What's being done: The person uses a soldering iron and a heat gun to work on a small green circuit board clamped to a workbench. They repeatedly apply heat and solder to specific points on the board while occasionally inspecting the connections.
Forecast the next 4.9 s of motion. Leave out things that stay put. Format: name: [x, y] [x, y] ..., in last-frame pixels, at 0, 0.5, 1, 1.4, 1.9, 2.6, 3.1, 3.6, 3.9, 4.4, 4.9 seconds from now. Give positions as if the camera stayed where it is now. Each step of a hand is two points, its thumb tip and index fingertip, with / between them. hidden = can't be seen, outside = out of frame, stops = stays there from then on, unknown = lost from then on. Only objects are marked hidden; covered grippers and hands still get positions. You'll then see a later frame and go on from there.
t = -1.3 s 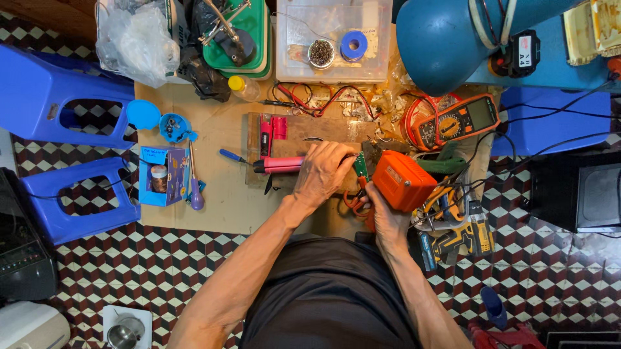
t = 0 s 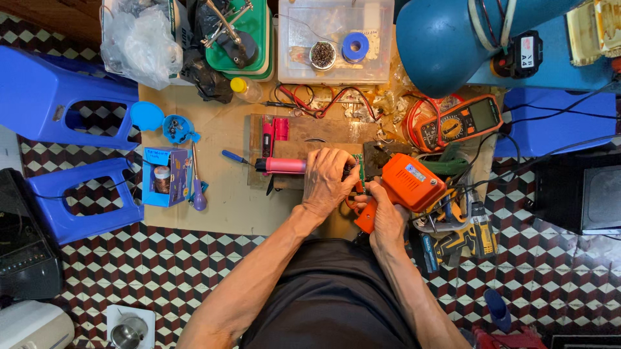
orange soldering gun: [406, 184] [415, 200] [416, 199] [417, 201] [402, 188] [421, 210] [414, 211] stops
right hand: [372, 185]/[373, 179] [384, 206]/[386, 200] [387, 207]/[385, 206] [384, 208]/[396, 187] [365, 192]/[364, 186] [386, 214]/[391, 206] [381, 219]/[395, 198] [379, 218]/[399, 194] [379, 218]/[383, 210] [383, 218]/[386, 207] [380, 219]/[382, 213]

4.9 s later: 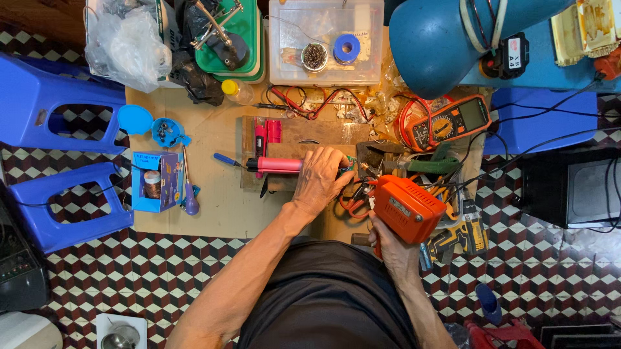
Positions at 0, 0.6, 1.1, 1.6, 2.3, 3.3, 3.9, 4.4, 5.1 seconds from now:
orange soldering gun: [408, 209] [409, 208] [409, 207] [409, 204] [408, 204] [601, 167] outside outside outside
small green circuit board: [348, 164] [348, 163] [349, 163] [348, 162] [348, 164] [397, 178] stops
pink cylindrical device with black cap: [281, 165] [281, 165] [282, 165] [281, 164] [281, 165] [305, 165] stops
left hand: [352, 173]/[343, 165] [352, 173]/[343, 165] [352, 173]/[343, 164] [351, 173]/[341, 164] [352, 173]/[341, 164] [351, 178]/[342, 144] [338, 160]/[332, 140] [336, 159]/[330, 140] [346, 149]/[342, 121]
right hand: [373, 218]/[375, 213] [375, 217]/[376, 212] [376, 217]/[375, 211] [375, 215]/[376, 207] [375, 214]/[374, 209] [573, 180]/[606, 185] outside outside [402, 186]/[422, 162]

